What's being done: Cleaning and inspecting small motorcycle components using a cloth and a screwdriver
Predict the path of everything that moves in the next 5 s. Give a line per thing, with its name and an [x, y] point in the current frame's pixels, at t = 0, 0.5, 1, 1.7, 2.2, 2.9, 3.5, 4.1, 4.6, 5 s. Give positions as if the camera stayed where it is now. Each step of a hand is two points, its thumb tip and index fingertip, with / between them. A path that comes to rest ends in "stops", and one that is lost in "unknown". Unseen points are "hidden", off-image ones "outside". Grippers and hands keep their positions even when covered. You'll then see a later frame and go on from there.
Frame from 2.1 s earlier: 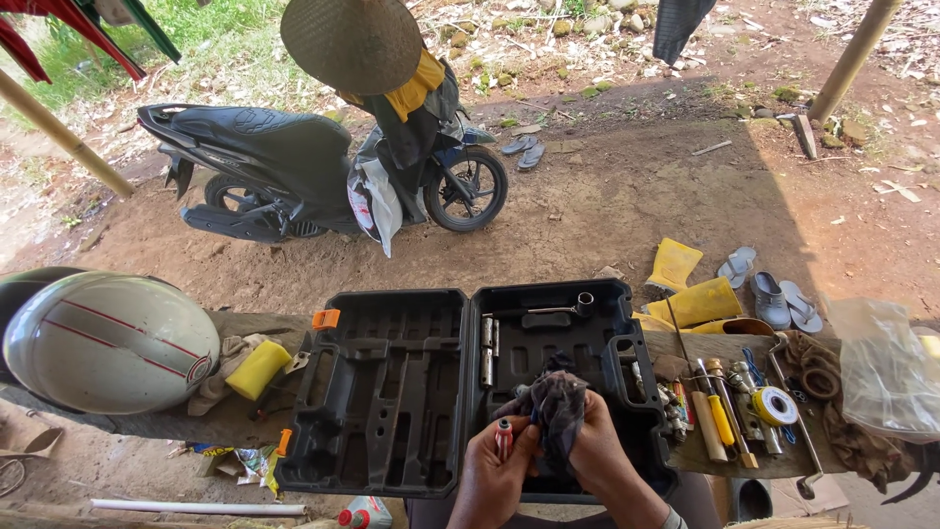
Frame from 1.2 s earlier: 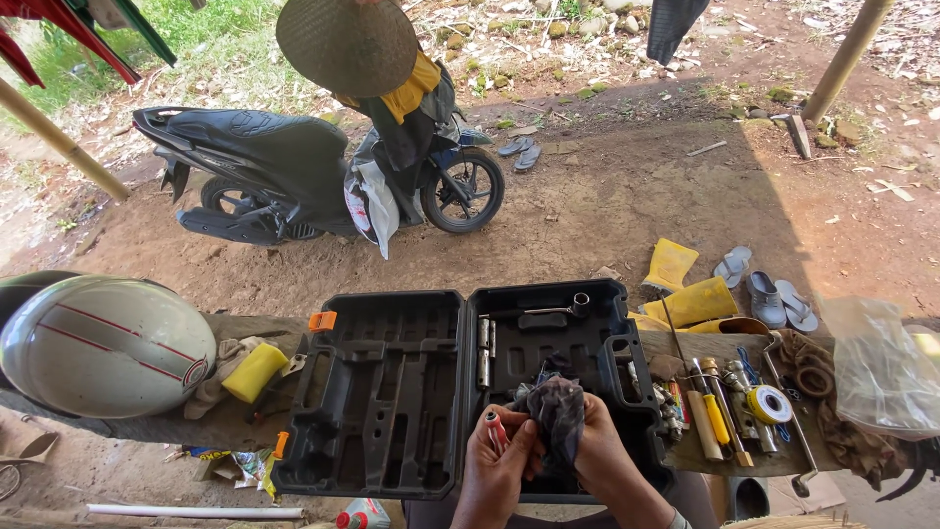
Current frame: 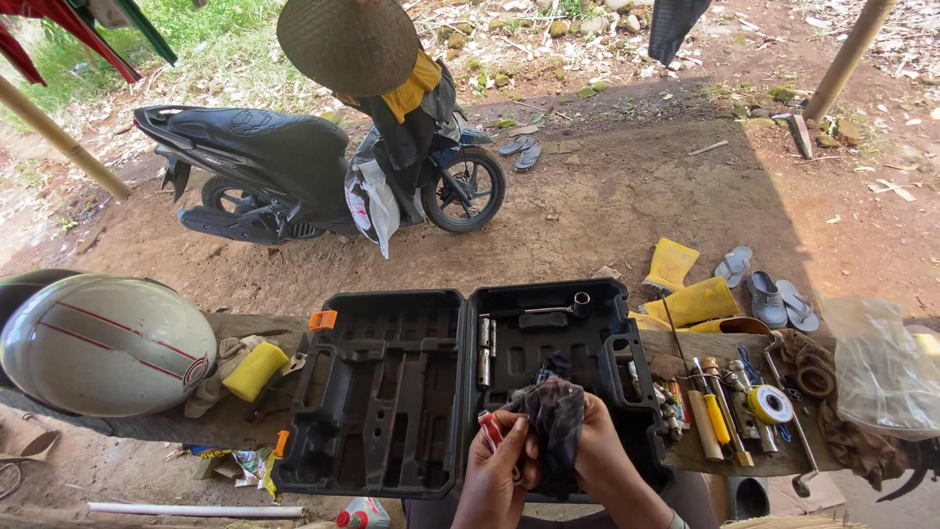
dark cleaning cloth: [555, 417] [571, 382] [562, 381] [551, 349] [567, 350] [549, 379] [549, 398] [560, 398] [536, 414] [564, 446]
red and white screwdriver handle: [491, 431] [486, 429] [478, 414] [488, 261] [471, 274] [460, 307] [467, 322] [490, 330] [476, 329] [507, 361]
dark blue screwdriver shaft: [532, 399] [530, 396] [530, 346] [532, 246] [518, 284] [508, 307] [515, 327] [523, 321] [511, 325] [540, 345]
left hand: [522, 420]/[527, 427] [518, 418]/[523, 420] [506, 398]/[511, 409] [538, 260]/[549, 252] [517, 266]/[508, 275] [493, 292]/[505, 285] [502, 308]/[514, 302] [535, 332]/[521, 334] [512, 324]/[517, 319] [544, 358]/[547, 348]
right hand: [530, 424]/[540, 429] [542, 396]/[552, 397] [530, 400]/[525, 385] [528, 330]/[531, 297] [541, 356]/[537, 313] [534, 387]/[533, 345] [533, 389]/[535, 347] [537, 399]/[537, 357] [552, 476]/[547, 464] [563, 374]/[557, 364]

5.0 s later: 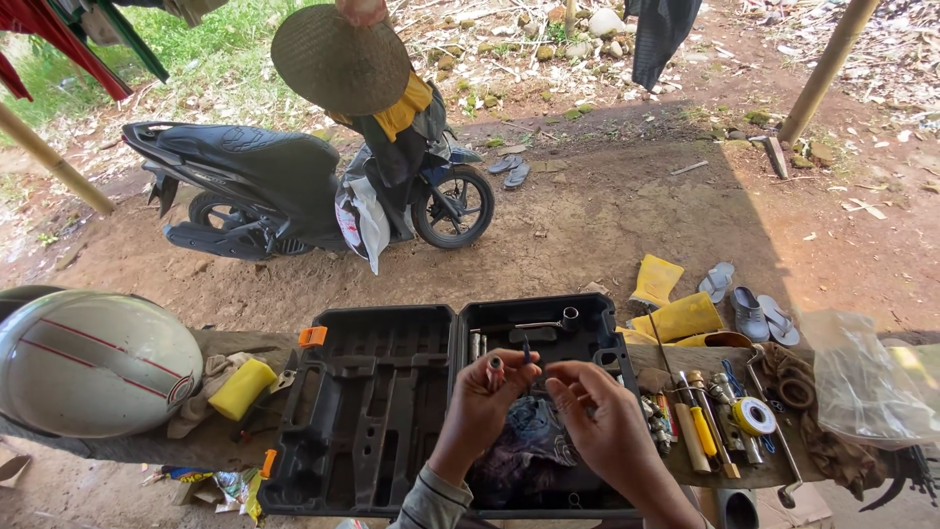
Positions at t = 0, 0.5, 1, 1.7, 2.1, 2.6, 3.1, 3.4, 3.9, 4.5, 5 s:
red and white screwdriver handle: [495, 373] [523, 394] [541, 395] [542, 406] [543, 401] [548, 401] [551, 400] [552, 395] [521, 392] [515, 373] [514, 375]
dark blue screwdriver shaft: [527, 357] [570, 378] [597, 364] [577, 381] [572, 377] [571, 373] [566, 356] [564, 350] [484, 338] [466, 341] [464, 349]
left hand: [531, 370]/[535, 360] [559, 393]/[565, 376] [555, 401]/[567, 378] [561, 410]/[565, 391] [561, 408]/[568, 383] [560, 409]/[565, 382] [557, 402]/[570, 409] [552, 390]/[574, 401] [506, 372]/[507, 356] [462, 346]/[474, 341] [461, 349]/[472, 348]
right hand: [550, 386]/[544, 376] [567, 383]/[564, 371] [613, 365]/[606, 351] [586, 383]/[579, 370] [578, 383]/[571, 368] [572, 380]/[564, 368] [568, 364]/[554, 360] [566, 359]/[554, 355] [552, 383]/[544, 380] [523, 395]/[526, 376] [531, 382]/[520, 385]

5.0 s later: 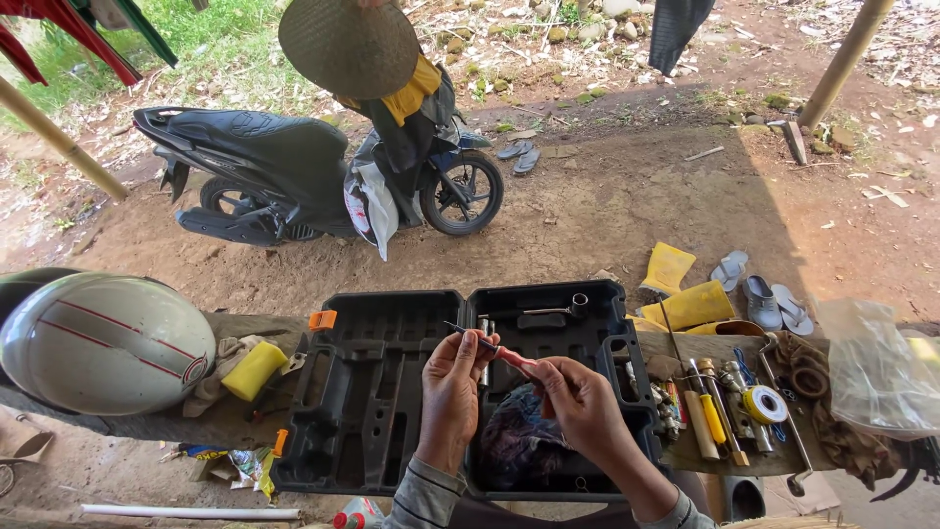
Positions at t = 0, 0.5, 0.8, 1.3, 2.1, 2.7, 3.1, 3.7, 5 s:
dark cleaning cloth: [521, 435] [521, 435] [521, 435] [521, 435] [513, 359] [544, 361] [551, 371] [569, 367] [626, 343]
red and white screwdriver handle: [521, 363] [534, 354] [540, 345] [507, 336] [509, 383] [532, 382] [531, 365] [540, 361] [522, 359]
dark blue screwdriver shaft: [472, 336] [478, 336] [487, 333] [496, 369] hidden hidden hidden hidden hidden
left hand: [469, 337]/[480, 336] [475, 336]/[487, 338] [491, 347]/[489, 372] [506, 367]/[515, 347] [503, 376]/[518, 379] [530, 396]/[547, 396] [519, 386]/[534, 390] [532, 387]/[547, 399] [513, 384]/[547, 373]
right hand: [538, 370]/[527, 373] [545, 367]/[542, 350] [565, 349]/[554, 345] [546, 375]/[544, 351] [536, 361]/[527, 353] [556, 319]/[530, 340] [566, 339]/[540, 309] [589, 316]/[550, 318] [619, 301]/[586, 292]

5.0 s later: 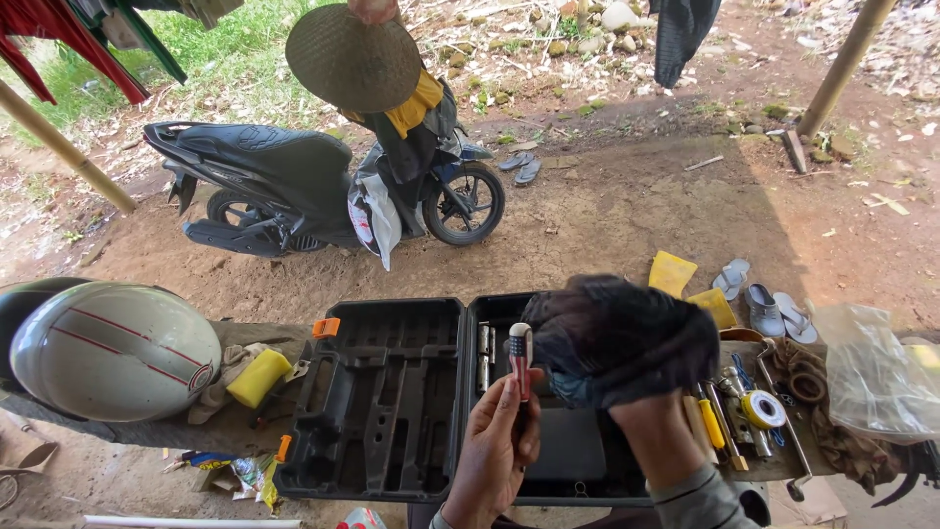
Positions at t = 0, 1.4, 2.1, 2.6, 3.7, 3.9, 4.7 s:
dark cleaning cloth: [620, 341] [579, 380] [592, 370] [559, 359] [569, 365] [574, 366] [563, 363]
red and white screwdriver handle: [520, 359] [545, 359] [543, 363] hidden hidden hidden hidden
left hand: [511, 383]/[545, 372] [538, 391]/[556, 396] [530, 392]/[564, 401] [549, 404]/[565, 391] [550, 411]/[561, 421] stops
right hand: [613, 301]/[581, 293] [546, 386]/[548, 355] [568, 355]/[562, 366] [561, 362]/[560, 365] [563, 371]/[558, 355] [564, 367]/[558, 365] [567, 362]/[559, 376]

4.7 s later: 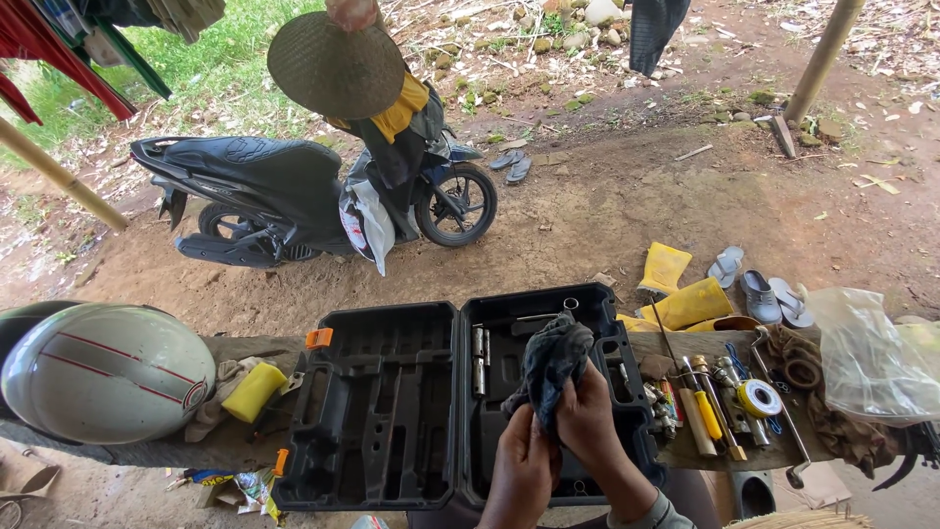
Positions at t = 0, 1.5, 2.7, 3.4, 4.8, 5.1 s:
dark cleaning cloth: [554, 366] [573, 360] [584, 376] [558, 375] [598, 383] [571, 374]
left hand: [545, 415]/[560, 428] [549, 420]/[549, 413] [522, 407]/[533, 395] [541, 423]/[547, 416] [534, 407]/[540, 395] [545, 416]/[549, 405]
right hand: [558, 365]/[551, 379] [563, 362]/[555, 366] [559, 376]/[557, 367] [568, 361]/[562, 380] [568, 372]/[562, 364] [577, 369]/[573, 390]

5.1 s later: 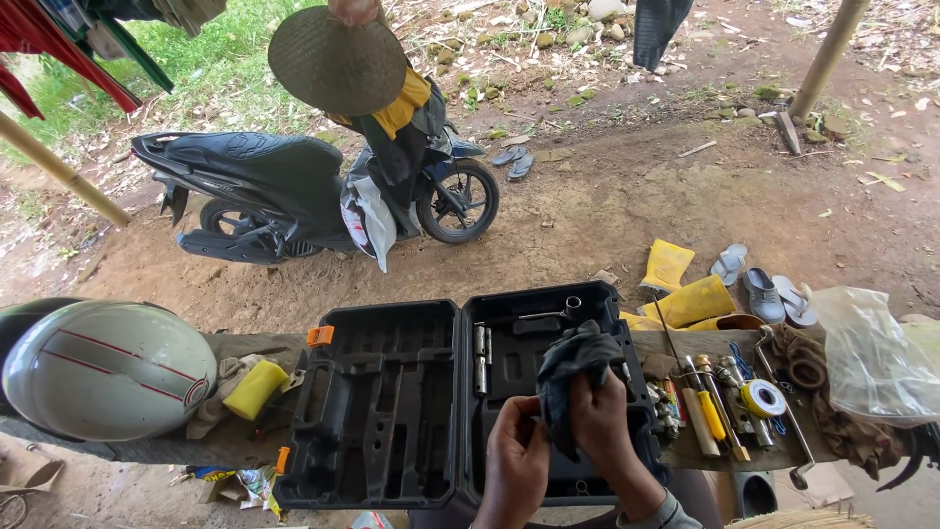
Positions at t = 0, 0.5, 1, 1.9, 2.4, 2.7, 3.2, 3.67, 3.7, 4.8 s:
dark cleaning cloth: [573, 373] [576, 372] [600, 392] [580, 378] [589, 399] [518, 431] [543, 450] stops
red and white screwdriver handle: [556, 381] [558, 384] [560, 387] [497, 370] [469, 362] [465, 352] [497, 370] [529, 388] [531, 383] [509, 354]
dark blue screwdriver shaft: hidden hidden hidden hidden hidden hidden hidden [505, 381] [503, 371] [487, 371]
left hand: [547, 416]/[551, 405] [550, 418]/[555, 407] [543, 419]/[548, 404] [543, 424]/[554, 413] [471, 386]/[480, 371] [464, 373]/[475, 365] [529, 405]/[535, 389] [511, 400]/[500, 358] [501, 398]/[487, 361] [471, 401]/[465, 374]
right hand: [580, 369]/[575, 390] [585, 366]/[571, 380] [580, 350]/[572, 372] [585, 377]/[570, 387] [584, 390]/[575, 388] [531, 468]/[520, 419] [550, 415]/[542, 387] [536, 406]/[533, 390] [536, 398]/[535, 384] [516, 353]/[513, 355]

